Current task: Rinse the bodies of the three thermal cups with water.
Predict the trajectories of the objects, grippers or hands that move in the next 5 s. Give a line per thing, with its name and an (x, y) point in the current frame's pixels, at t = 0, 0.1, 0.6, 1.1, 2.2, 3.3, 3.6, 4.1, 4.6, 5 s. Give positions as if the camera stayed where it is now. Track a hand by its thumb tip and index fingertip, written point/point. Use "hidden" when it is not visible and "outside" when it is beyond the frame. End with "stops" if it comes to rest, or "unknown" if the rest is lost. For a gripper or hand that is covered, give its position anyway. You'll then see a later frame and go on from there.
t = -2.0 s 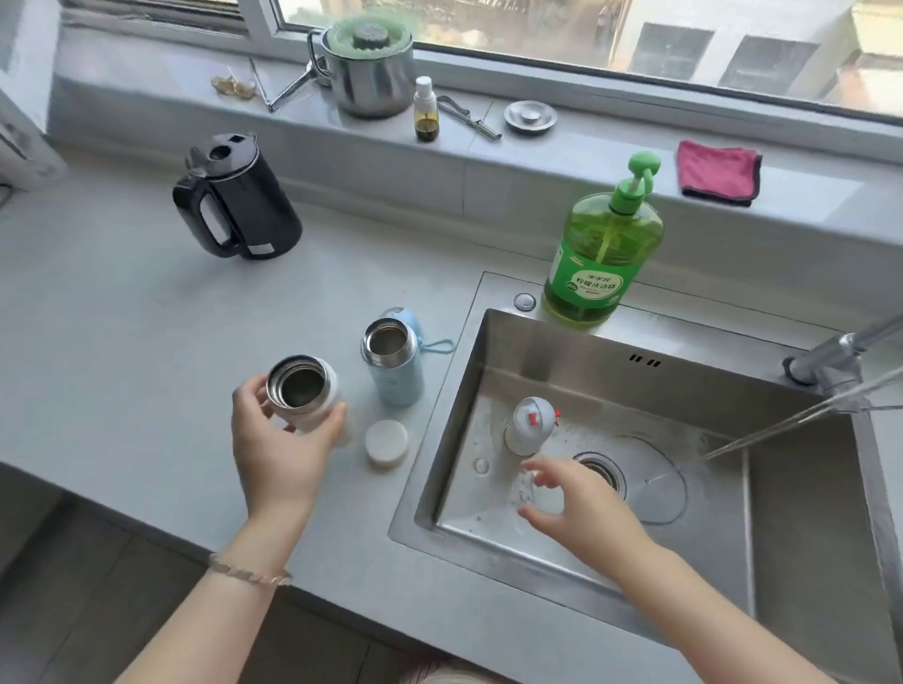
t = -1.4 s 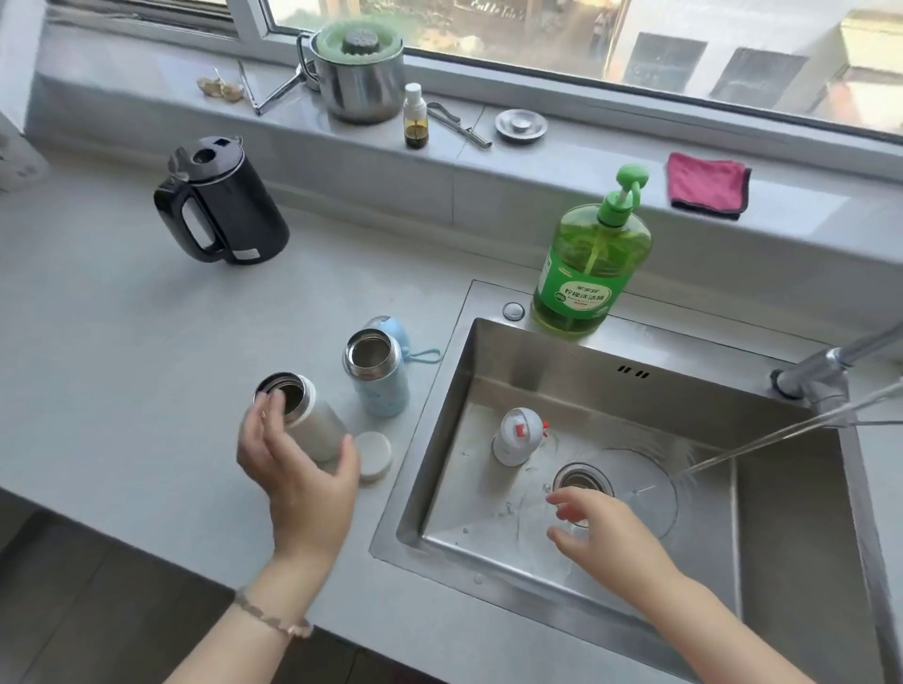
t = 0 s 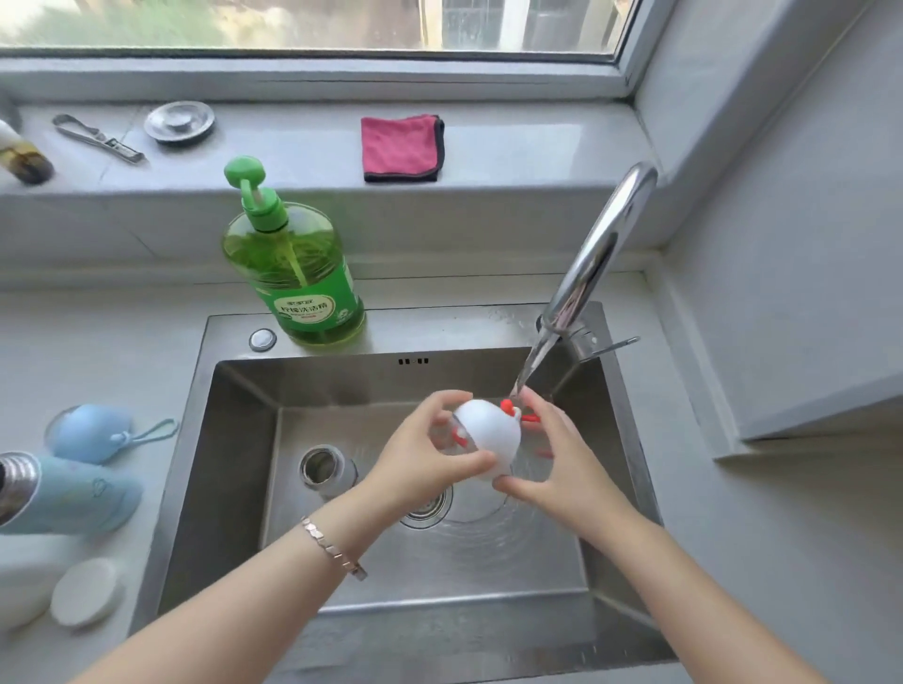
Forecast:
round white lid with red loop: (487, 433) (507, 424) (528, 401) (511, 413) (456, 406) (514, 382) (537, 453) (374, 567) (84, 672) (61, 681)
left hand: (498, 461)/(477, 400) (511, 445)/(488, 384) (533, 411)/(512, 371) (494, 370)/(514, 401) (430, 375)/(450, 386) (450, 427)/(432, 366) (366, 488)/(370, 459) (315, 642)/(283, 559) outside/(72, 626) outside/(89, 625)
right hand: (488, 480)/(508, 386) (500, 470)/(517, 377) (525, 433)/(544, 367) (534, 385)/(548, 415) (498, 367)/(512, 406) (533, 348)/(495, 382) (512, 445)/(533, 438) (344, 598)/(370, 544) (207, 610)/(204, 587) (276, 606)/(265, 602)

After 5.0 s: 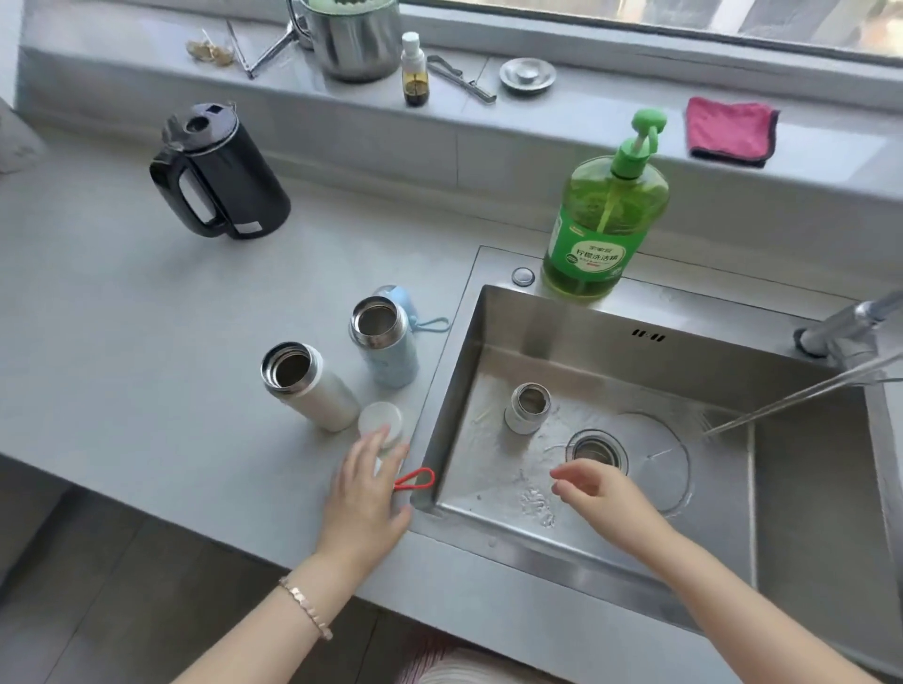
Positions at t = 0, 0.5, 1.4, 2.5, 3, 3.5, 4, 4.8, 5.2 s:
patterned white thermal cup: (528, 408) (533, 401) (821, 435) (750, 395) (816, 412) (737, 384) (870, 424) (827, 406) (806, 408)
left hand: (407, 506)/(407, 446) (546, 403)/(544, 405) (810, 407)/(816, 417) (726, 388)/(725, 388) (808, 359)/(784, 367) (721, 346)/(719, 342) outside (742, 391)/(746, 373) (656, 423)/(674, 419)
right hand: (551, 488)/(544, 481) (642, 462)/(631, 455) outside/(849, 443) (810, 371)/(817, 370) (883, 388)/(869, 385) (815, 340)/(787, 367) (858, 444)/(876, 390) (808, 428)/(853, 379) (790, 434)/(851, 372)

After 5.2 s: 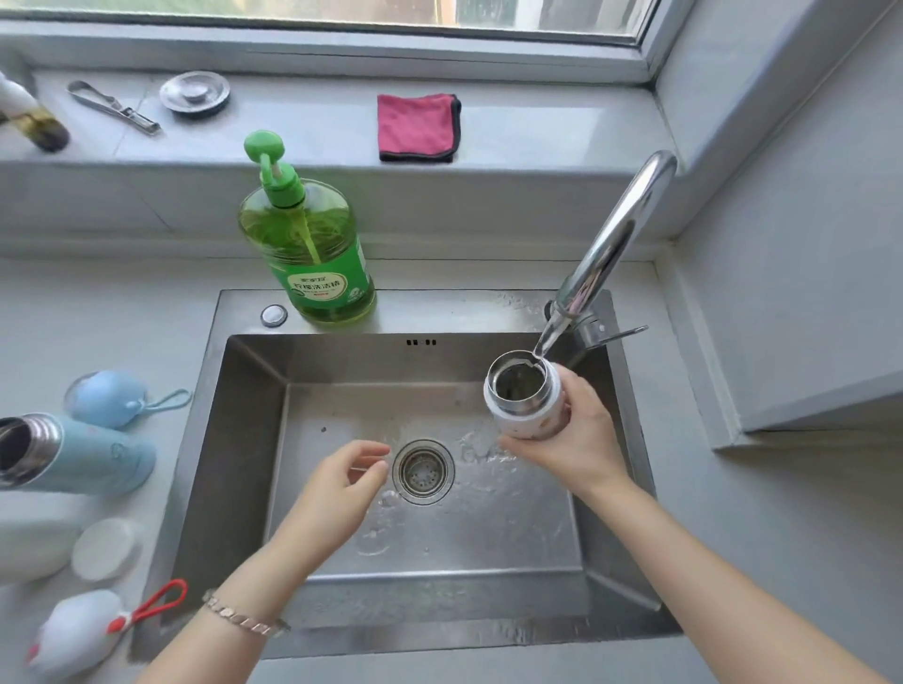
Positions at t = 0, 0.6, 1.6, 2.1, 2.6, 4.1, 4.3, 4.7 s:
patterned white thermal cup: (526, 396) (564, 468) (538, 393) (548, 397) (486, 445) (539, 451) (537, 428) (518, 416)
left hand: (382, 461)/(395, 452) (379, 491)/(391, 487) (557, 406)/(522, 344) (571, 398)/(544, 344) (417, 395)/(453, 408) (530, 449)/(509, 430) (545, 429)/(529, 384) (456, 421)/(436, 374)
right hand: (500, 435)/(531, 362) (569, 508)/(575, 446) (509, 435)/(536, 366) (582, 396)/(546, 401) (518, 418)/(533, 388) (558, 438)/(564, 434) (517, 488)/(536, 419) (496, 459)/(526, 385)

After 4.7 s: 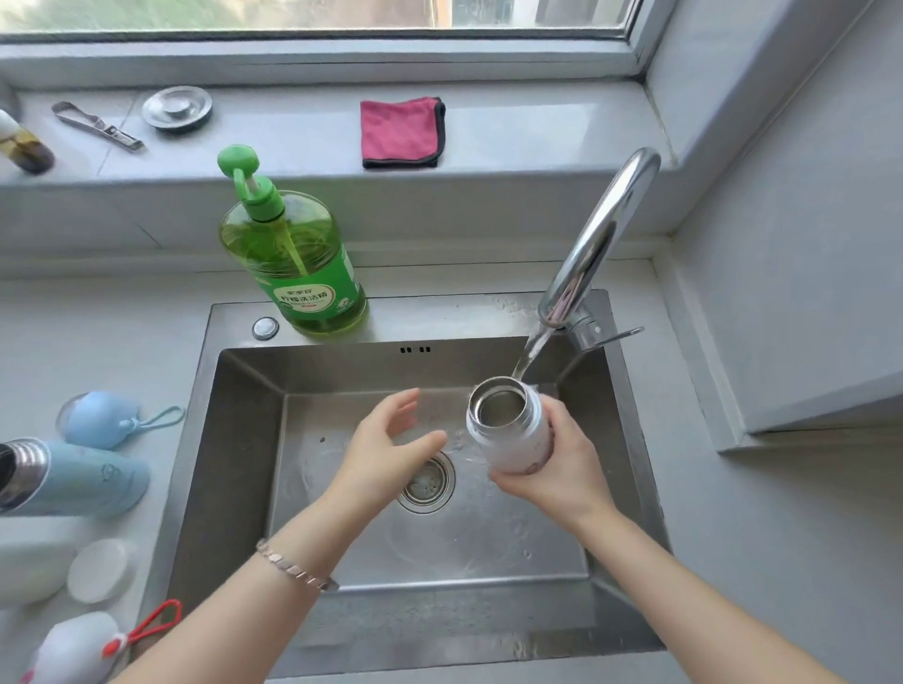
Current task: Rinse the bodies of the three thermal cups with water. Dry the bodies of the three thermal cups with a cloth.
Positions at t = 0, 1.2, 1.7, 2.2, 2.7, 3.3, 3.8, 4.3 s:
patterned white thermal cup: (509, 426) (459, 435) (450, 497) (406, 542) (369, 575) (278, 500) (267, 367) (250, 362)
left hand: (444, 433)/(424, 385) (481, 471)/(458, 409) (444, 544)/(409, 466) (175, 635)/(180, 608) (108, 622)/(116, 609) (231, 468)/(247, 492) (235, 339)/(231, 361) (202, 351)/(223, 368)
right hand: (488, 472)/(516, 395) (586, 360)/(626, 303) (439, 560)/(445, 471) (401, 605)/(424, 535) (378, 619)/(396, 538) (272, 550)/(283, 440) (380, 171)/(395, 140) (394, 160)/(387, 137)

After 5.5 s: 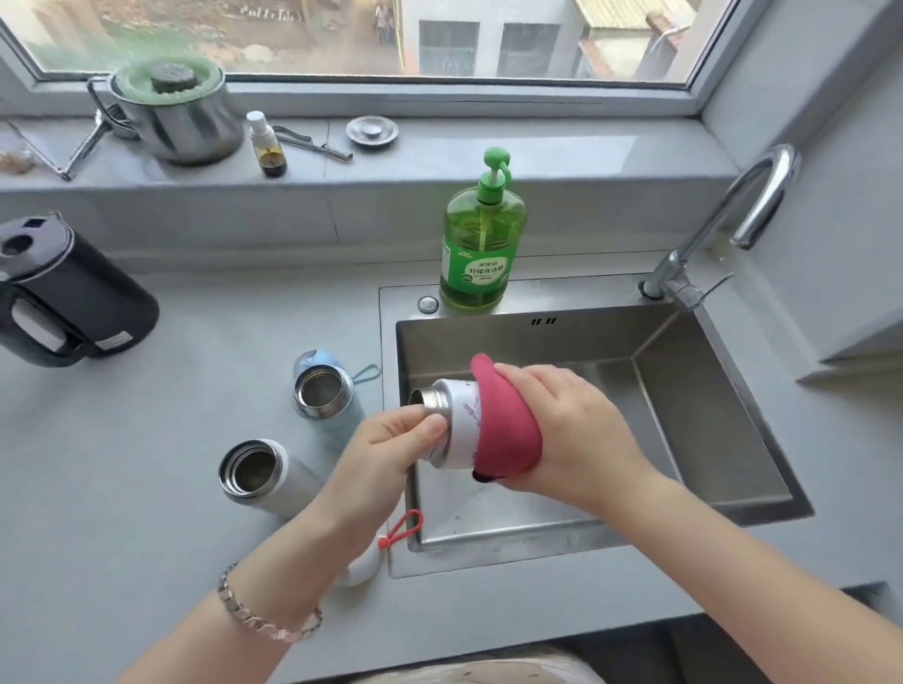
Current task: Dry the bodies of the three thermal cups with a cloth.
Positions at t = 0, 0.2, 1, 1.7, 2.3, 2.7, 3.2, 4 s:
patterned white thermal cup: (466, 424) (470, 427) (484, 415) (517, 450) (502, 450) (487, 440) (518, 451) (509, 406)
pink cloth with black edge: (505, 422) (511, 427) (537, 416) (558, 414) (554, 435) (532, 436) (566, 415) (587, 406)
left hand: (445, 421)/(478, 428) (454, 420)/(485, 432) (470, 390)/(490, 400) (483, 411)/(508, 422) (482, 407)/(493, 423) (487, 403)/(501, 421) (476, 416)/(500, 425) (469, 403)/(496, 407)
right hand: (482, 473)/(489, 364) (493, 480)/(487, 370) (527, 458)/(523, 357) (512, 412)/(487, 389) (531, 481)/(501, 399) (543, 474)/(514, 383) (546, 453)/(504, 431) (572, 358)/(559, 400)

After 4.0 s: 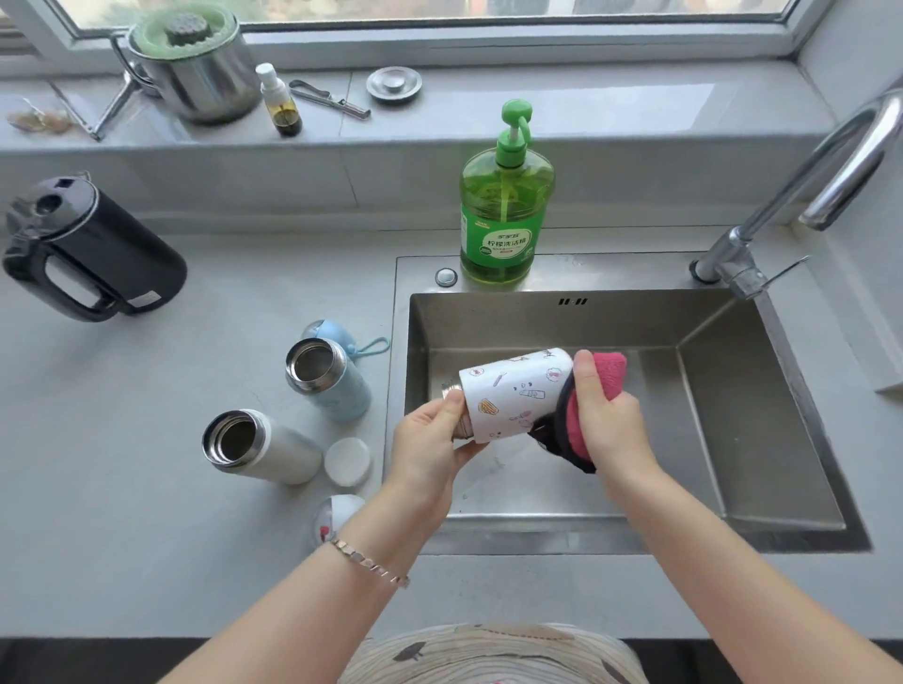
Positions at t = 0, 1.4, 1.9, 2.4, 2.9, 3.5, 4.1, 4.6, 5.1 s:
plain white thermal cup: (262, 447) (262, 447) (260, 444) (430, 402) (524, 307) (494, 399) (495, 442) (512, 426) (498, 429)
patterned white thermal cup: (511, 395) (169, 348) (187, 370) stops
pink cloth with black edge: (590, 406) (411, 440) (450, 473) (568, 480) (621, 467) (543, 388) (514, 445) (580, 435) (540, 436)
left hand: (456, 391)/(485, 398) (178, 376)/(170, 358) (237, 462)/(235, 481) (341, 407)/(352, 415) (469, 360)/(491, 368) (460, 380)/(467, 391) (467, 427)/(487, 435) (460, 436)/(486, 428) (463, 410)/(479, 432)
right hand: (577, 350)/(559, 396) (381, 444)/(400, 447) (419, 476)/(437, 476) (538, 485)/(558, 488) (592, 466)/(606, 471) (512, 431)/(535, 335) (497, 505)/(494, 397) (566, 486)/(532, 376) (534, 466)/(521, 377)

